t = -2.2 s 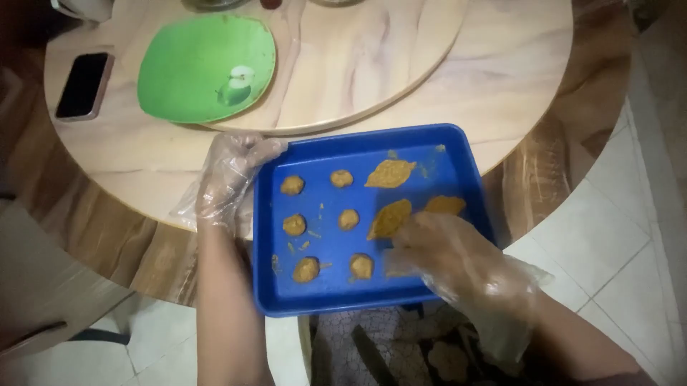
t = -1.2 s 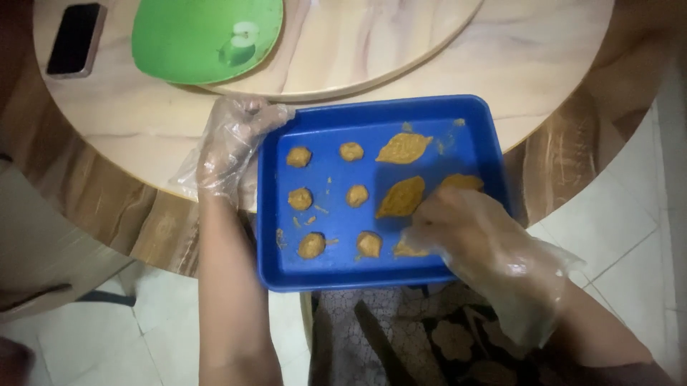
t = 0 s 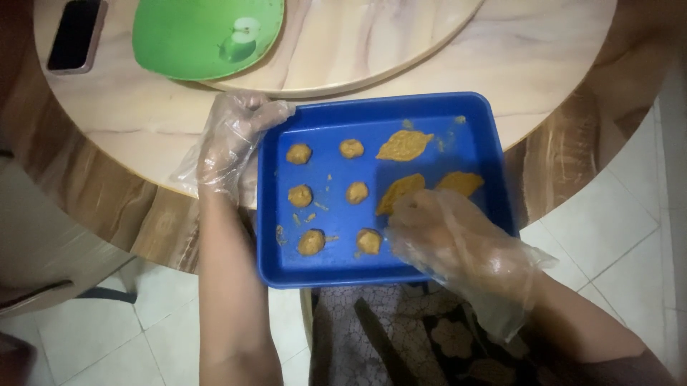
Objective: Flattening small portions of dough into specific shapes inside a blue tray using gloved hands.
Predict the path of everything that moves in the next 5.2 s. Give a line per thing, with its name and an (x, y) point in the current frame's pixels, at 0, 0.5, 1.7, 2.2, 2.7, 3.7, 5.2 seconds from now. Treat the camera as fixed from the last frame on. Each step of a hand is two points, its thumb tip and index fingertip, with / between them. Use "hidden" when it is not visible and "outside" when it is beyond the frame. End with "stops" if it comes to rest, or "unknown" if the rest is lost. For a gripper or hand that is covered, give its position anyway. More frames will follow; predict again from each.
left hand: (289, 108)/(276, 125) (290, 108)/(275, 126) (294, 105)/(255, 130) (295, 107)/(252, 128) (294, 106)/(252, 129) (290, 105)/(273, 127) (289, 107)/(276, 128)
right hand: (391, 229)/(383, 217) (411, 237)/(402, 231) (445, 226)/(421, 227) (470, 252)/(437, 234) (444, 238)/(436, 231) (437, 217)/(415, 217) (429, 207)/(415, 203)

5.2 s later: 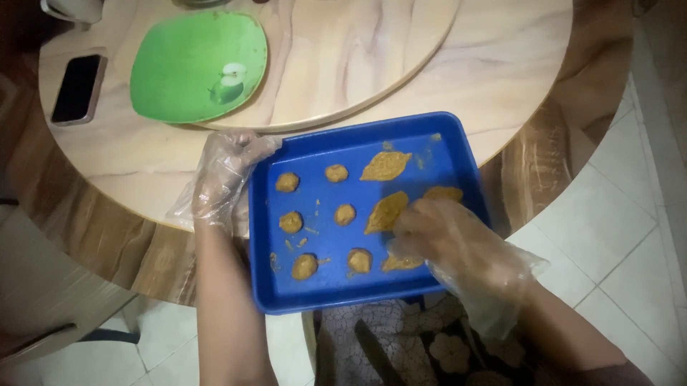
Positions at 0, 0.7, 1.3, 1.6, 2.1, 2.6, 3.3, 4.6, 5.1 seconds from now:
right hand: (410, 224)/(398, 221) (408, 223)/(401, 220) (416, 232)/(412, 229) (412, 227)/(412, 226) (416, 239)/(408, 223) (421, 244)/(409, 229) (422, 239)/(406, 229) (432, 239)/(409, 235) (415, 254)/(391, 243)

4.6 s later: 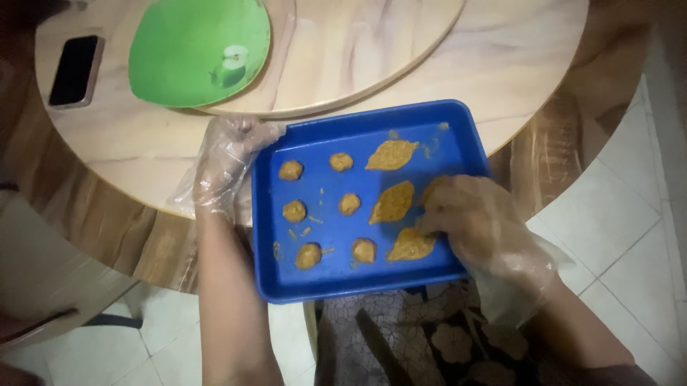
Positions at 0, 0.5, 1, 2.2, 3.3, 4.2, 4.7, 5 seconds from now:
left hand: (281, 128)/(267, 145) (280, 130)/(269, 147) (286, 125)/(243, 149) (282, 126)/(268, 144) (285, 128)/(250, 153) (285, 127)/(253, 152) (283, 129)/(269, 147) (282, 130)/(269, 148)
right hand: (437, 231)/(412, 226) (419, 246)/(395, 234) (432, 276)/(392, 248) (420, 260)/(411, 261) (419, 234)/(422, 244) (435, 239)/(429, 227) (434, 235)/(413, 231) (427, 236)/(406, 232)

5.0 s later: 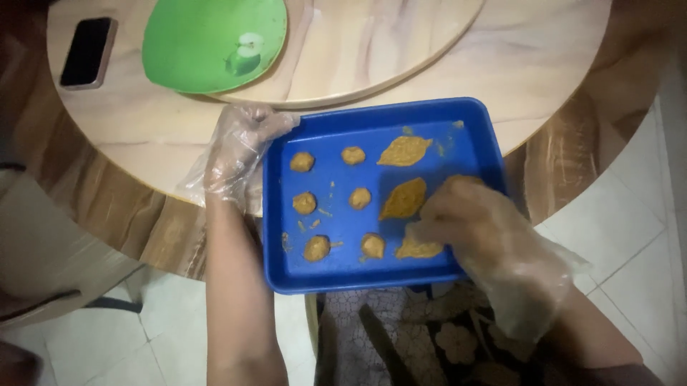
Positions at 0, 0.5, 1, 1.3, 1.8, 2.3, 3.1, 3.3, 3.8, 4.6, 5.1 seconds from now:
left hand: (296, 119)/(282, 136) (296, 116)/(281, 134) (298, 118)/(282, 135) (295, 118)/(284, 136) (300, 119)/(279, 140) (300, 116)/(270, 138) (301, 114)/(265, 136) (305, 111)/(274, 134) (303, 115)/(262, 135) stops
right hand: (437, 233)/(417, 228) (435, 242)/(416, 237) (414, 231)/(397, 224) (405, 230)/(387, 224) (402, 234)/(385, 225) (414, 239)/(404, 236) (436, 234)/(435, 247) (438, 232)/(452, 254) (453, 230)/(462, 229) (444, 242)/(419, 236) (452, 262)/(400, 237)

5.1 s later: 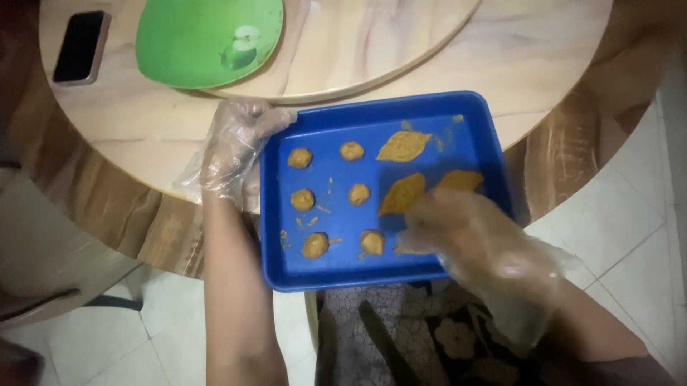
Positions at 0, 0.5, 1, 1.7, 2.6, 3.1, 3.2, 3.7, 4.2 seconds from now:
left hand: (297, 113)/(261, 135) (302, 113)/(274, 137) (298, 112)/(261, 134) (297, 110)/(261, 133) (298, 112)/(262, 134) (299, 114)/(259, 135) (300, 112)/(257, 134) (301, 112)/(260, 134) (295, 114)/(281, 133)
right hand: (452, 259)/(399, 235) (417, 223)/(413, 224) (436, 228)/(418, 217) (425, 238)/(407, 210) (429, 251)/(421, 229) (442, 236)/(403, 221) (443, 233)/(406, 219) (437, 227)/(432, 220) (429, 225)/(419, 223)

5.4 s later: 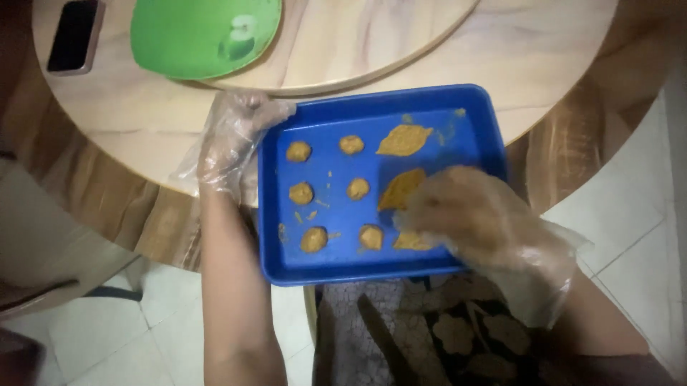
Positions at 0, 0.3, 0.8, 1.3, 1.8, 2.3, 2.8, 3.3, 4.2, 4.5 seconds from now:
small round dough ball: (370, 236) (370, 236) (370, 236) (370, 236) (366, 238) (362, 240) (359, 242) (354, 245) (362, 247) (362, 247)
left hand: (294, 106)/(274, 127) (294, 106)/(280, 124) (291, 106)/(277, 126) (297, 109)/(268, 130) (292, 108)/(279, 125) (296, 108)/(281, 128) (290, 108)/(278, 127) (293, 106)/(260, 131) (293, 108)/(278, 123) (295, 108)/(280, 124)
right hand: (422, 246)/(409, 222) (412, 238)/(412, 227) (435, 235)/(417, 225) (423, 239)/(421, 224) (347, 254)/(333, 227) (357, 253)/(370, 253) (367, 256)/(361, 255) (350, 244)/(347, 243) (432, 235)/(402, 235) (431, 240)/(404, 235)

